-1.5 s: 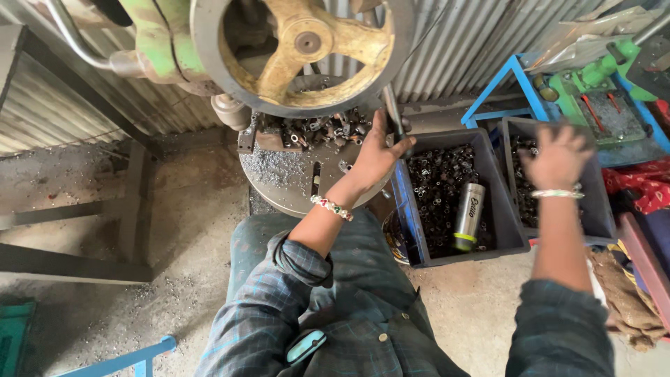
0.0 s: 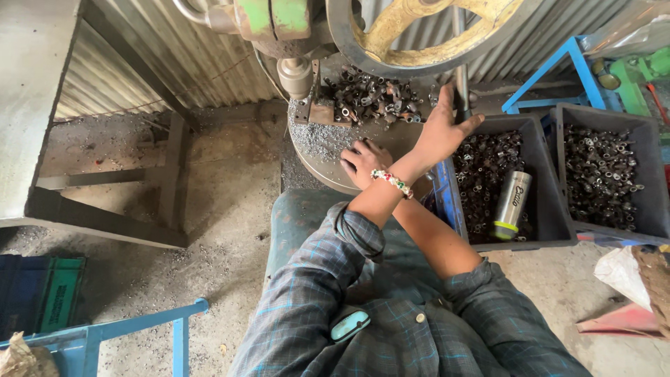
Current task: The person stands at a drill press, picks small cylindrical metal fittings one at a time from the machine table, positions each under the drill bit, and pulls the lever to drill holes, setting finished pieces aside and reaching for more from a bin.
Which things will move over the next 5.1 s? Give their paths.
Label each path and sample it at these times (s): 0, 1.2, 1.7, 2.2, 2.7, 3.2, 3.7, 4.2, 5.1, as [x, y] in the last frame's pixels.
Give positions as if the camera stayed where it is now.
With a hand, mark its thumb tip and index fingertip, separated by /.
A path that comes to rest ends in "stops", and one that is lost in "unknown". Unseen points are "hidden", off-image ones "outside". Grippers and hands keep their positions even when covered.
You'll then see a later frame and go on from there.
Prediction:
yellow spoked handwheel: [434, 8] [434, 8] [434, 8] [434, 8] [434, 8] [434, 8] [434, 8] [434, 8] outside
steel feed lever rod: [462, 79] [459, 85] [447, 76] [453, 71] [457, 69] [465, 68] [469, 63] [471, 47] [472, 52]
handful of small metal fittings: hidden hidden hidden hidden [374, 132] [346, 151] [290, 149] [267, 120] [272, 112]
left hand: [480, 118]/[459, 86] [456, 145]/[450, 107] [425, 136]/[427, 102] [406, 138]/[412, 122] [377, 136]/[381, 113] [336, 144]/[343, 134] [301, 150]/[291, 133] [270, 118]/[266, 104] [273, 113]/[273, 108]
right hand: [340, 163]/[343, 157] [424, 84]/[437, 53] [419, 85]/[447, 54] [419, 82]/[447, 70] [425, 78]/[450, 56] [433, 80]/[454, 65] [435, 83]/[448, 67] [438, 87]/[446, 76] [436, 89]/[449, 72]

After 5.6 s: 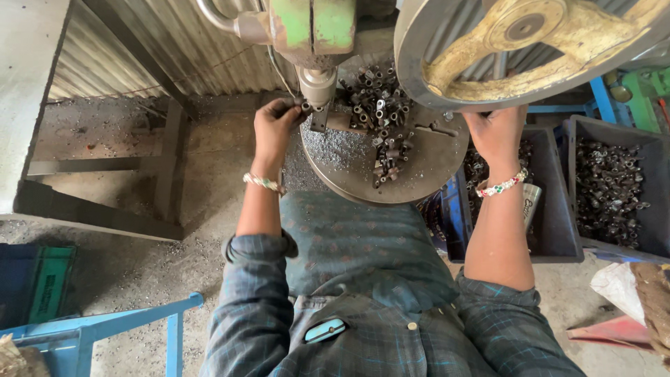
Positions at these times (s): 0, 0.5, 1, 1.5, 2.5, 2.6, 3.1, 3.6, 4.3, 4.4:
yellow spoked handwheel: [523, 27] [534, 49] [525, 37] [521, 24] [539, 47] [544, 50] [540, 47] [503, 47] [497, 59] [499, 56]
steel feed lever rod: [499, 68] [600, 155] [630, 119] [495, 80] hidden hidden [563, 142] [493, 62] [483, 91] [484, 91]
handful of small metal fittings: [300, 109] [296, 108] [297, 111] [294, 116] [304, 123] [303, 122] [304, 118] [287, 154] [366, 161] [368, 158]
left hand: [298, 106]/[300, 101] [299, 109]/[300, 106] [293, 107]/[293, 104] [286, 99]/[286, 113] [302, 103]/[304, 114] [303, 103]/[305, 115] [304, 94]/[308, 106] [277, 139]/[282, 142] [379, 172]/[368, 162] [374, 168]/[368, 160]
right hand: [454, 102]/[468, 86] [457, 42]/[472, 27] [460, 55]/[461, 46] [472, 109]/[480, 108] [467, 91]/[474, 75] [464, 74]/[472, 61] [462, 13]/[469, 2] [458, 103]/[472, 91] [454, 95]/[479, 76] [454, 95]/[479, 78]

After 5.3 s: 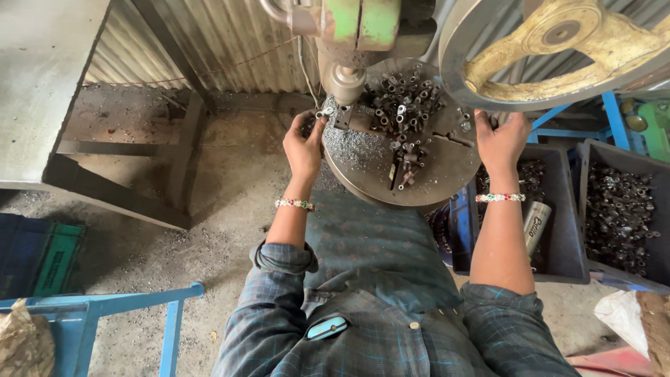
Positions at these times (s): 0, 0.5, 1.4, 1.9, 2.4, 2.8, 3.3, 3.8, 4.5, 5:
yellow spoked handwheel: [561, 32] [570, 44] [571, 67] [546, 43] [557, 70] [578, 107] [561, 48] [510, 58] [529, 33] [547, 41]
steel feed lever rod: [517, 73] hidden hidden [508, 80] [540, 131] [567, 174] [511, 85] [499, 106] [506, 75] [510, 81]
handful of small metal fittings: [316, 118] [321, 110] [320, 112] [316, 112] [325, 116] [324, 121] [272, 126] [386, 172] [305, 126] [316, 113]
left hand: [325, 119]/[316, 114] [328, 107]/[331, 105] [314, 108]/[315, 106] [312, 98]/[317, 110] [323, 103]/[325, 111] [327, 103]/[329, 111] [259, 112]/[266, 117] [405, 189]/[390, 174] [307, 122]/[301, 130] [310, 104]/[308, 111]
right hand: [476, 109]/[493, 102] [477, 109]/[489, 107] [460, 83]/[496, 64] [463, 120]/[493, 110] [462, 110]/[482, 95] [463, 40]/[489, 25] [465, 121]/[495, 110] [463, 121]/[510, 96] [466, 122]/[513, 98] [467, 123]/[495, 117]

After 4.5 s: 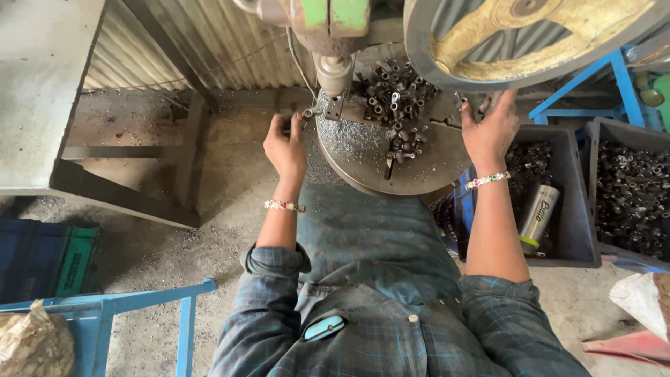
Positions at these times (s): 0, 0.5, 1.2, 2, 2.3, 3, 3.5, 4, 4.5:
yellow spoked handwheel: [527, 8] [546, 15] [555, 37] [567, 51] [555, 30] [545, 32] [578, 72] [548, 23] [500, 23]
steel feed lever rod: [505, 54] [508, 60] [507, 79] [569, 141] [506, 72] [506, 70] [567, 144] [510, 63] [496, 88]
handful of small metal fittings: [299, 118] [310, 105] [313, 102] [309, 101] [290, 99] [320, 107] [319, 113] [270, 122] [385, 151]
left hand: [300, 115]/[295, 123] [303, 96]/[302, 104] [306, 90]/[304, 97] [317, 97]/[313, 94] [289, 90]/[291, 105] [316, 90]/[318, 102] [320, 90]/[325, 99] [254, 103]/[264, 105] [396, 163]/[385, 146]
right hand: [464, 106]/[512, 78] [466, 107]/[494, 100] [466, 114]/[489, 104] [462, 22]/[489, 1] [459, 102]/[486, 88] [461, 110]/[485, 95] [460, 25]/outside [464, 108]/[495, 92] [463, 107]/[499, 86]

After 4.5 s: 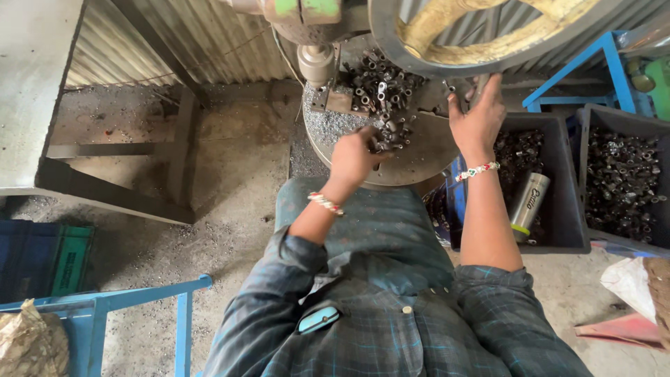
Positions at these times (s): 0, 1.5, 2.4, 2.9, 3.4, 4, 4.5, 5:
yellow spoked handwheel: [487, 8] [553, 3] [527, 8] [514, 6] [551, 55] [531, 0] [495, 10] [477, 12]
steel feed lever rod: [485, 75] [499, 50] [490, 50] [492, 47] [584, 142] [502, 56] [490, 57] [487, 64]
handful of small metal fittings: [375, 142] [304, 105] [288, 99] [304, 100] [305, 109] [262, 124] [336, 150] [386, 130]
left hand: [386, 154]/[375, 137] [306, 82]/[311, 85] [284, 84]/[286, 93] [298, 79]/[302, 92] [307, 85]/[310, 93] [242, 102]/[253, 103] [324, 125]/[333, 125] [386, 142]/[387, 143]
right hand: [451, 96]/[487, 74] [458, 94]/[483, 82] [448, 82]/[482, 60] [448, 96]/[480, 79] [443, 27]/[473, 2] [458, 105]/[485, 88] [455, 91]/[476, 84] [455, 90]/[476, 83]

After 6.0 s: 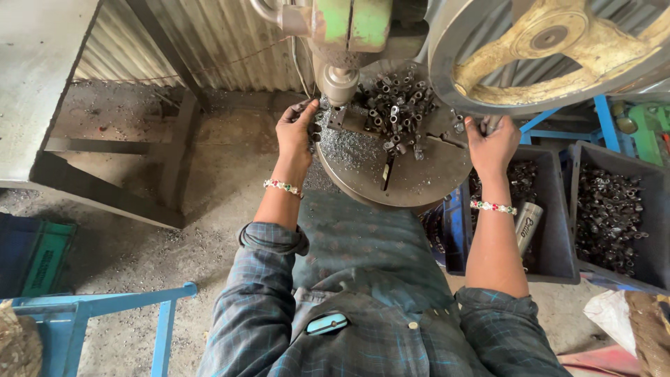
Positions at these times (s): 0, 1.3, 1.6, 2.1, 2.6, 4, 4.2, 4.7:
yellow spoked handwheel: [549, 38] [581, 87] [570, 76] [546, 30] [544, 44] [493, 41] [438, 38] [364, 18]
steel feed lever rod: [505, 78] [631, 164] [558, 156] [506, 93] [506, 87] [495, 117] [486, 112] [476, 91]
handful of small metal fittings: [315, 119] [313, 115] [312, 115] [311, 113] [313, 114] [322, 208] [372, 246] hidden
left hand: [315, 103]/[312, 103] [320, 104]/[319, 109] [321, 102]/[320, 101] [303, 95]/[302, 112] [311, 96]/[311, 108] [313, 184]/[322, 190] [376, 222]/[379, 229] [551, 196]/[555, 205]
right hand: [467, 117]/[485, 128] [456, 91]/[477, 68] [464, 42]/[496, 17] [462, 139]/[505, 121] [460, 137]/[499, 120] [457, 138]/[484, 125] [451, 139]/[479, 128] [445, 140]/[473, 125]

